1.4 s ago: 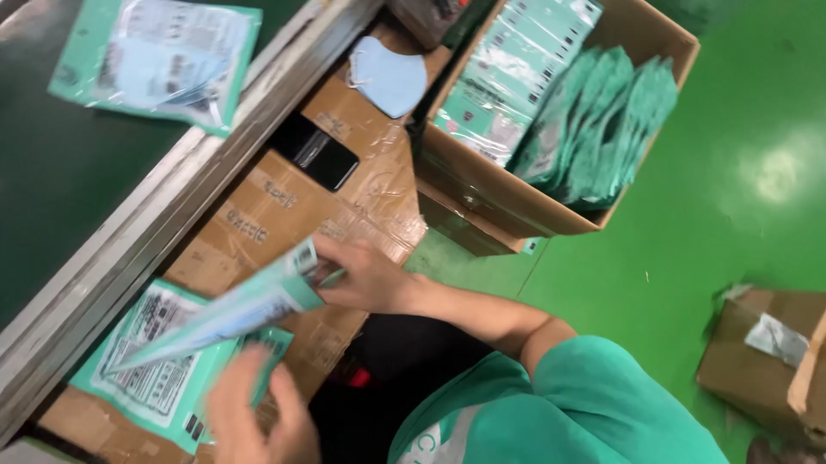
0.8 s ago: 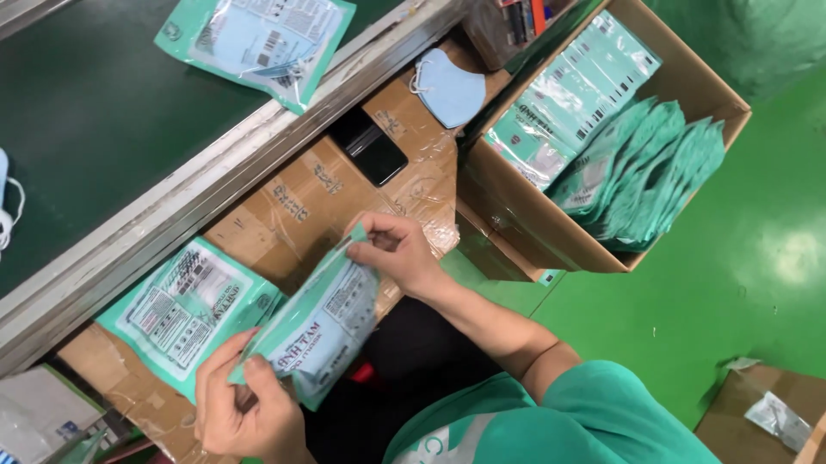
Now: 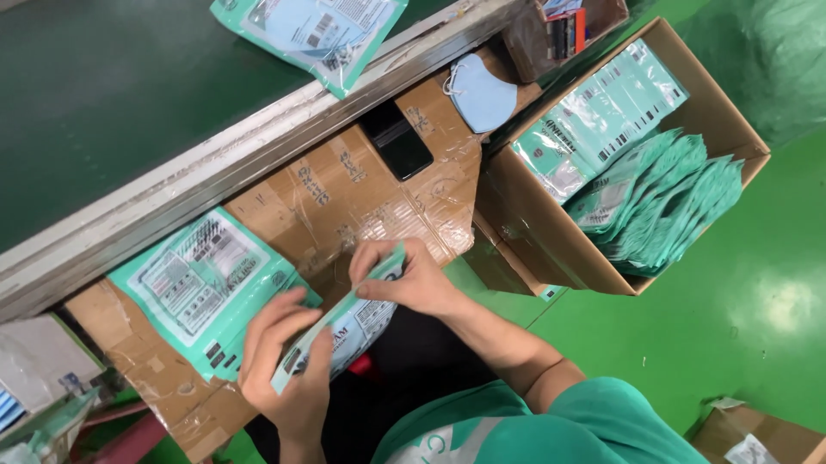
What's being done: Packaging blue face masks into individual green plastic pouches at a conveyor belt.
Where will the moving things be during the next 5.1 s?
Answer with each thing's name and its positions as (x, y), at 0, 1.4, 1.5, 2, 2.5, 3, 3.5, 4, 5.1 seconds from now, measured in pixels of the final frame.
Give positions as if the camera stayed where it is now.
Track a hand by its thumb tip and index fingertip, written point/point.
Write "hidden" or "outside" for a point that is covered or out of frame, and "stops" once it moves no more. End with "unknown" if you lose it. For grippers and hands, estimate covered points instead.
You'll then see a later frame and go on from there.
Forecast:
green plastic mask pouch: (342, 322) (263, 46) stops
stack of empty green pouches: (206, 294) (204, 310) (198, 322) (198, 322) (190, 289) (189, 276) (176, 283) (154, 276) (154, 276)
left hand: (325, 324)/(314, 315) (123, 336)/(150, 297) (113, 350)/(141, 311) (126, 348)/(138, 310) (128, 422)/(89, 379) (71, 373)/(120, 325) (99, 366)/(126, 330) (130, 338)/(26, 327) (310, 251)/(309, 226)
right hand: (358, 293)/(361, 286) (242, 259)/(244, 237) (224, 253)/(224, 230) (217, 267)/(214, 233) (224, 233)/(204, 208) (270, 206)/(241, 199) (227, 268)/(219, 230) (293, 241)/(268, 236) (337, 244)/(325, 215)

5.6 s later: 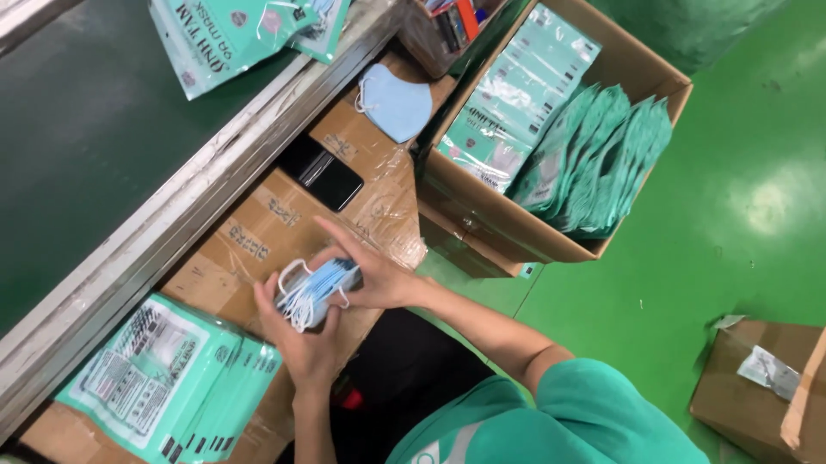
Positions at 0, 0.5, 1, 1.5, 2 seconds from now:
bunch of blue face masks: (316, 291) (323, 300) (323, 262) (337, 233) (232, 289)
left hand: (339, 302)/(258, 280) (336, 307)/(253, 295) (341, 285)/(261, 262) (305, 311)/(258, 292) (163, 378)/(155, 373)
right hand: (332, 309)/(319, 217) (336, 317)/(320, 231) (325, 289)/(318, 199) (379, 216)/(372, 204) (231, 270)/(237, 244)

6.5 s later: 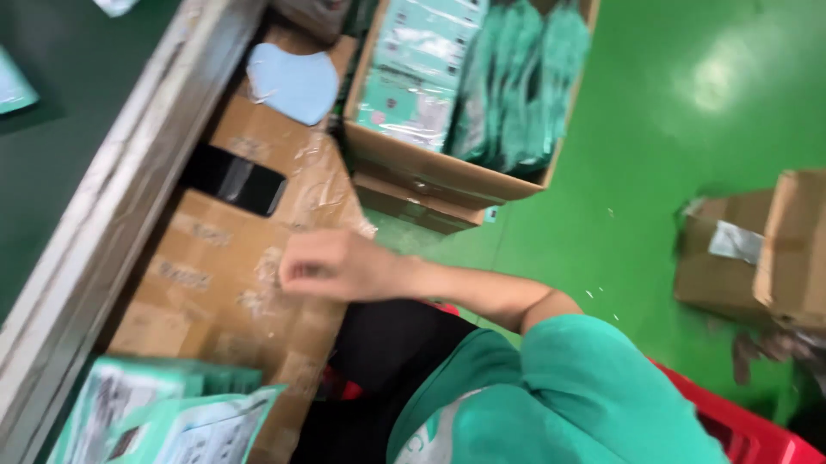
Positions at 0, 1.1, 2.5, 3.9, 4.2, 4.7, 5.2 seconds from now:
bunch of blue face masks: hidden hidden (16, 323) (264, 245) (259, 219) (257, 183) (217, 203)
right hand: (287, 309)/(282, 294) (234, 234)/(219, 228) (216, 254)/(176, 199) (281, 267)/(243, 191) (277, 246)/(251, 176) (297, 183)/(284, 157) (221, 184)/(203, 173)

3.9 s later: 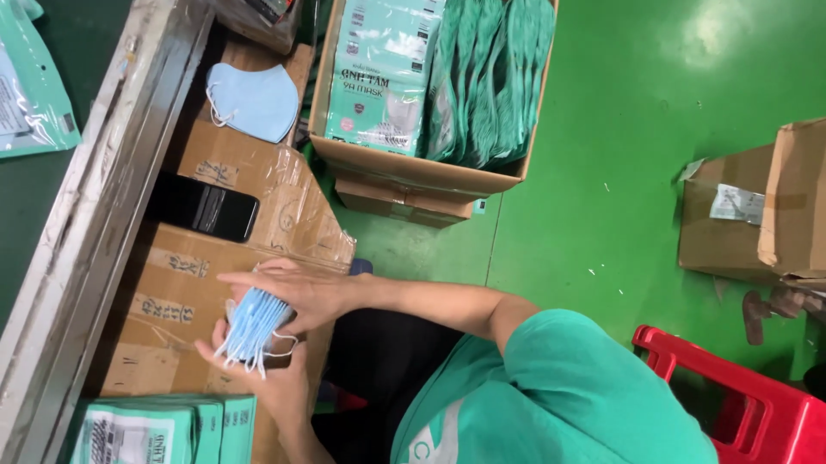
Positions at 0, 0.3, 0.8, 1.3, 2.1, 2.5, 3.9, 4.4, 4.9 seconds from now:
bunch of blue face masks: (254, 327) (247, 300) (236, 267) (200, 299) (180, 395) (178, 400) hidden hidden hidden
left hand: (293, 341)/(191, 348) (284, 312)/(224, 308) (245, 325)/(165, 340) (166, 460)/(153, 457) outside (173, 435)/(148, 429) unknown
right hand: (275, 344)/(222, 283) (268, 325)/(229, 261) (278, 253)/(260, 229) (199, 282)/(180, 274) (161, 388)/(144, 371) (172, 383)/(144, 338) (225, 400)/(216, 387) (236, 438)/(242, 423) (249, 461)/(242, 456)

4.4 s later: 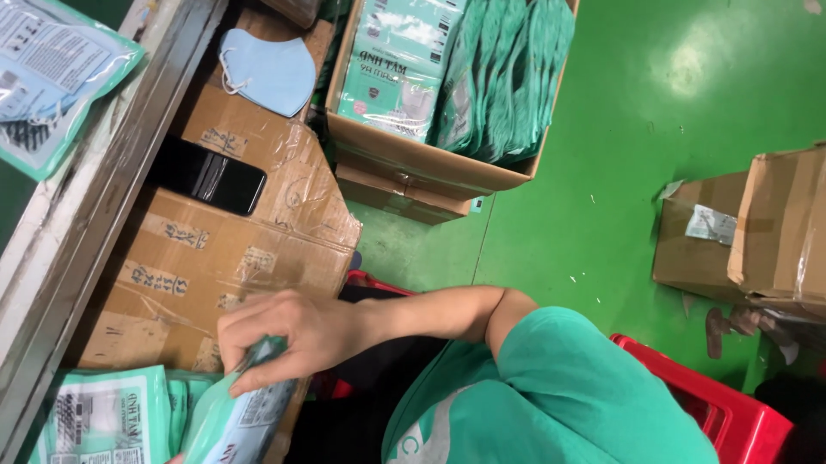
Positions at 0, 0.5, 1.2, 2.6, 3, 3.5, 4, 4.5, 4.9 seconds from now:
stack of empty green pouches: (116, 418) (116, 418) (116, 418) (112, 423) (95, 427) outside stops
green plastic mask pouch: (243, 412) (250, 428) outside hidden hidden hidden hidden hidden hidden
bunch of blue face masks: hidden hidden hidden hidden hidden hidden outside (173, 321) (223, 282)
right hand: (240, 395)/(247, 381) (253, 420)/(246, 414) (234, 378)/(183, 342) (117, 372)/(109, 323) (125, 374)/(99, 326) (165, 281)/(139, 290) (140, 279)/(115, 281) (199, 308)/(156, 290) (236, 300)/(190, 223)

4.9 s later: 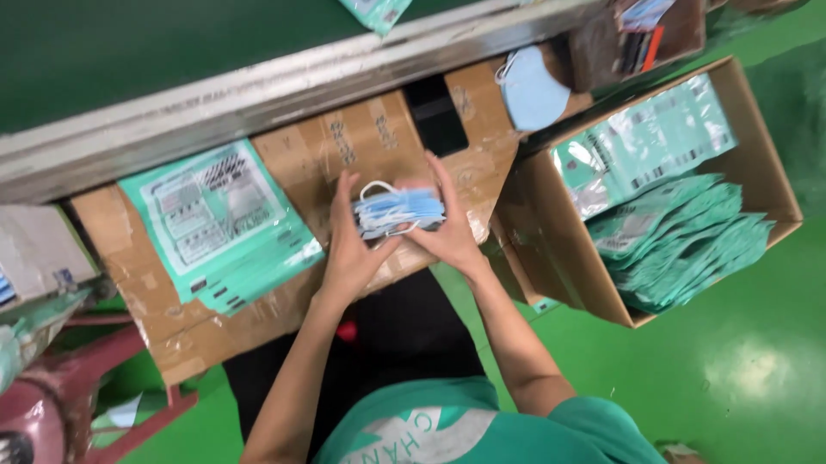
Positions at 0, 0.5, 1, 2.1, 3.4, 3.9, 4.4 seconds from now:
bunch of blue face masks: (398, 210) (415, 201) (455, 172) (357, 239) hidden hidden hidden
green plastic mask pouch: hidden hidden (241, 208) (311, 159) (386, 260) (398, 286) (314, 319)
left hand: (401, 240)/(339, 175) (399, 217)/(363, 170) (264, 254)/(264, 242) (299, 274)/(276, 273) unknown
right hand: (393, 230)/(421, 155) (415, 219)/(423, 165) (472, 176)/(468, 153) (365, 218)/(368, 209) (421, 267)/(429, 237) (425, 246)/(419, 251) (378, 309)/(380, 300)

